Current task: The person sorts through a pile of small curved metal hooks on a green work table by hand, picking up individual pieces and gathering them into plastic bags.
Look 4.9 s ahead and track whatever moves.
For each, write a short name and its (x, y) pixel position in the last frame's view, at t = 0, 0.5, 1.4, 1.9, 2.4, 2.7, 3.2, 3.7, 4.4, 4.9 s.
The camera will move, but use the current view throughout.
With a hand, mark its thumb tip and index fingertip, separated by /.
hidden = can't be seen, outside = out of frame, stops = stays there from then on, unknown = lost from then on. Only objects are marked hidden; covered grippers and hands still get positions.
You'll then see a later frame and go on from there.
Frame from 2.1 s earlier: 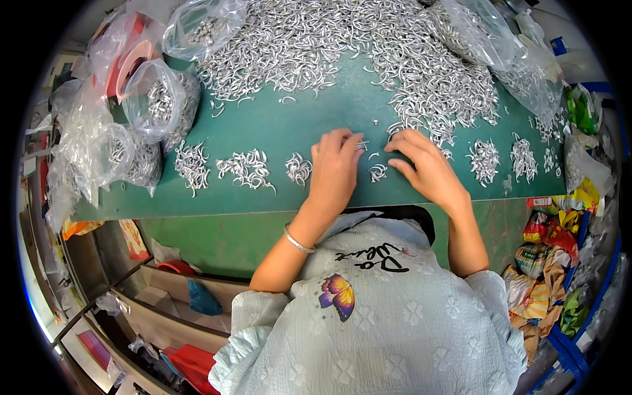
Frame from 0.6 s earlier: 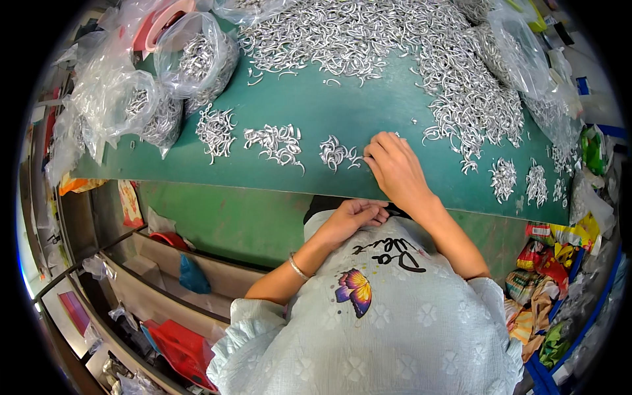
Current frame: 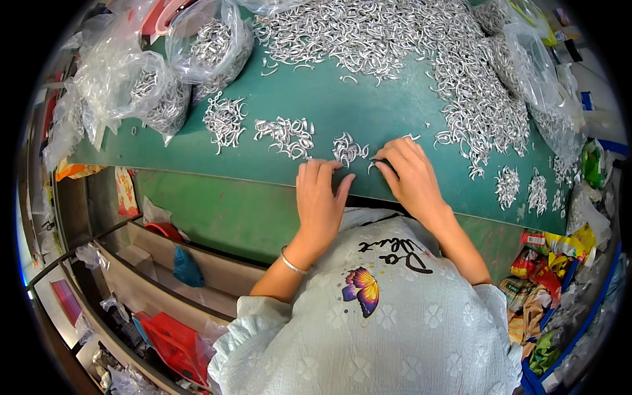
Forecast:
small cluster of silver metal hooks: hidden hidden hidden hidden (414, 173) (413, 173) (419, 171) (410, 175) (387, 193) (399, 232)
left hand: (348, 176)/(339, 166) (361, 176)/(356, 167) (359, 174)/(363, 164) (384, 196)/(395, 174) (388, 188)/(398, 167) (386, 189)/(397, 169) (414, 173)/(417, 164) (390, 154)/(391, 150) (381, 194)/(400, 199) (412, 214)/(412, 231)
right hand: (379, 166)/(381, 158) (380, 163)/(380, 154) (398, 170)/(396, 159) (409, 155)/(400, 141) (430, 178)/(427, 162) (424, 177)/(425, 165) (425, 172)/(430, 166) (425, 174)/(426, 165) (390, 200)/(393, 187) (471, 206)/(474, 198)

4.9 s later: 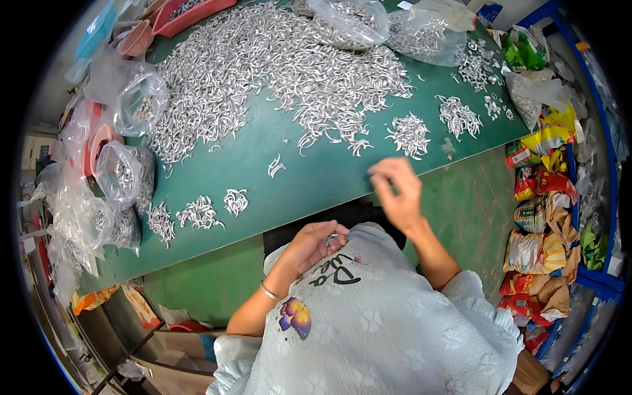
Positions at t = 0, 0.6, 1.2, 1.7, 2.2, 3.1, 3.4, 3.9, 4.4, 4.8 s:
small pile of silver metal hooks: (410, 135) (411, 136) (397, 140) (399, 158) (399, 172) (399, 199) (405, 190) (345, 7) hidden hidden
left hand: (333, 219)/(344, 233) (398, 119)/(405, 114) (400, 174)/(419, 182) (385, 161)/(417, 160) (381, 168)/(406, 161) (402, 178)/(419, 182) (411, 167)/(428, 174) outside outside (317, 58)/(323, 46)
right hand: (376, 179)/(373, 171) (418, 125)/(413, 108) (391, 164)/(379, 130) (392, 184)/(381, 152) (392, 192)/(384, 170) (393, 211)/(393, 205) (396, 197)/(398, 192) outside (362, 10)/(355, 3) (354, 65)/(349, 59)

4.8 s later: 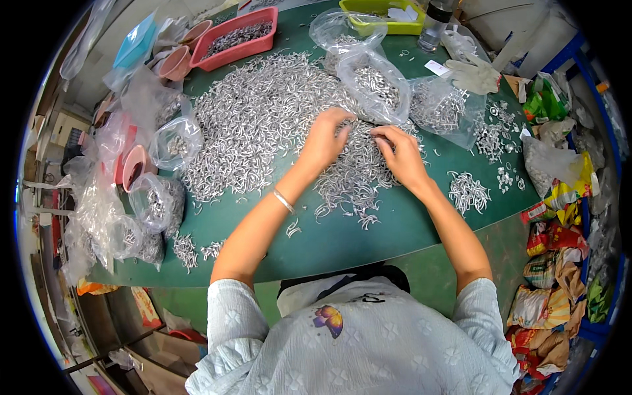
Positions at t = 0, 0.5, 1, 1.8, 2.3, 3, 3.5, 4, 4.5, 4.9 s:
small pile of long silver metal hooks: (468, 193) (468, 193) (463, 191) (453, 192) (446, 210) (442, 219) (439, 243) (427, 231) (425, 232) (421, 233)
left hand: (344, 127)/(352, 116) (342, 151)/(349, 138) (449, 191)/(452, 170) (431, 262)/(438, 264) (435, 228)/(457, 236) (428, 222)/(452, 220) (435, 221)/(455, 220) (417, 219)/(438, 216) stops
right hand: (377, 139)/(373, 132) (388, 167)/(386, 152) (473, 194)/(479, 179) (438, 208)/(444, 179) (432, 226)/(437, 201) (429, 229)/(431, 211) (429, 246)/(432, 237) (418, 230)/(437, 204) (408, 242)/(417, 231) (407, 239)/(416, 230)

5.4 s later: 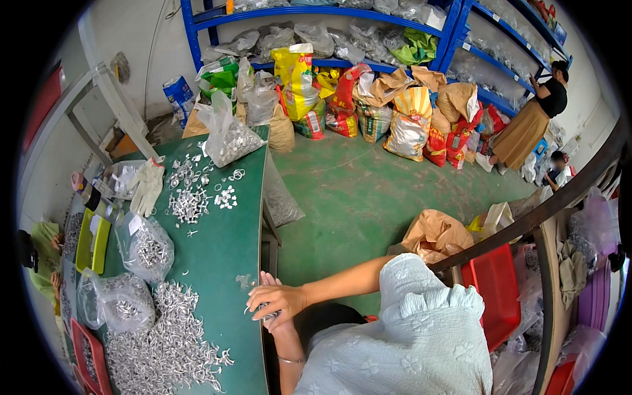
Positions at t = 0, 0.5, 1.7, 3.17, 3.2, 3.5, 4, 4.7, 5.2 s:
small pile of long silver metal hooks: (265, 309) (269, 315) (282, 322) (92, 285) (95, 280) hidden hidden hidden hidden
few long silver metal hooks: outside outside outside outside outside outside outside (242, 390) (252, 381)
left hand: (251, 297)/(255, 278) (260, 306)/(260, 291) (270, 302)/(272, 307) (73, 287)/(80, 274) (73, 283)/(81, 271) (76, 299)/(78, 290) outside (250, 389)/(241, 387) (260, 382)/(251, 380)
right hand: (268, 325)/(260, 319) (272, 324)/(268, 321) (279, 333)/(273, 331) (80, 268)/(80, 274) (82, 265)/(81, 271) (94, 285)/(93, 281) (218, 375)/(201, 375) (212, 308)/(199, 301) (215, 366)/(185, 349)

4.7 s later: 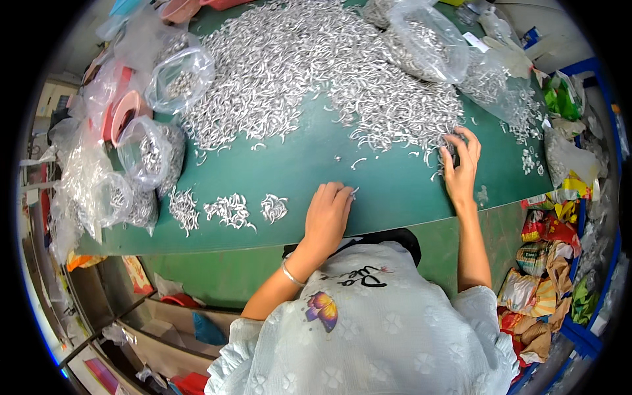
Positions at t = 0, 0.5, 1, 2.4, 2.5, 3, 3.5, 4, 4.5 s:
few long silver metal hooks: (352, 193) (369, 205) (386, 200) (390, 203) stops
left hand: (350, 200)/(350, 189) (362, 210)/(365, 201) (377, 206)/(382, 195) (302, 110)/(309, 95) (303, 107)/(311, 89) (350, 137)/(364, 118) (315, 116)/(319, 92) (291, 85)/(280, 75) (316, 126)/(316, 91)
right hand: (441, 150)/(448, 136) (363, 150)/(383, 113) (375, 128)/(374, 110) (390, 97)/(390, 95) (406, 91)/(413, 95) (456, 122)/(455, 121) (533, 162)/(535, 162) (401, 140)/(413, 102) (391, 153)/(400, 114)

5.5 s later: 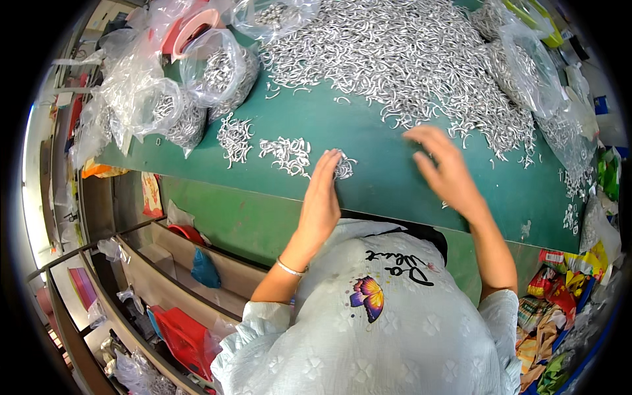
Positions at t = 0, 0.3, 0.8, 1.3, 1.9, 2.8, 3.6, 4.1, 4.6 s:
small pile of short silver metal hooks: (343, 166) (337, 166) (309, 156) (313, 158) (305, 165) (302, 168) (330, 204) (327, 215) (327, 230)
loose pile of curved silver hooks: (287, 155) (287, 155) (276, 157) (297, 160) (292, 166) (291, 169) (325, 204) (323, 215) (324, 230)
left hand: (332, 182)/(339, 154) (311, 203)/(306, 187) (267, 159)/(258, 139) (295, 161)/(290, 139) (334, 200)/(365, 209) (323, 174)/(367, 199) (332, 182)/(354, 184) (336, 189)/(355, 192) (352, 206)/(375, 213)
right hand: (418, 157)/(408, 136) (337, 190)/(338, 144) (313, 142)/(316, 114) (334, 133)/(327, 111) (310, 188)/(290, 148) (311, 197)/(282, 155) (334, 223)/(327, 213) (335, 225)/(321, 206) (341, 243)/(331, 235)

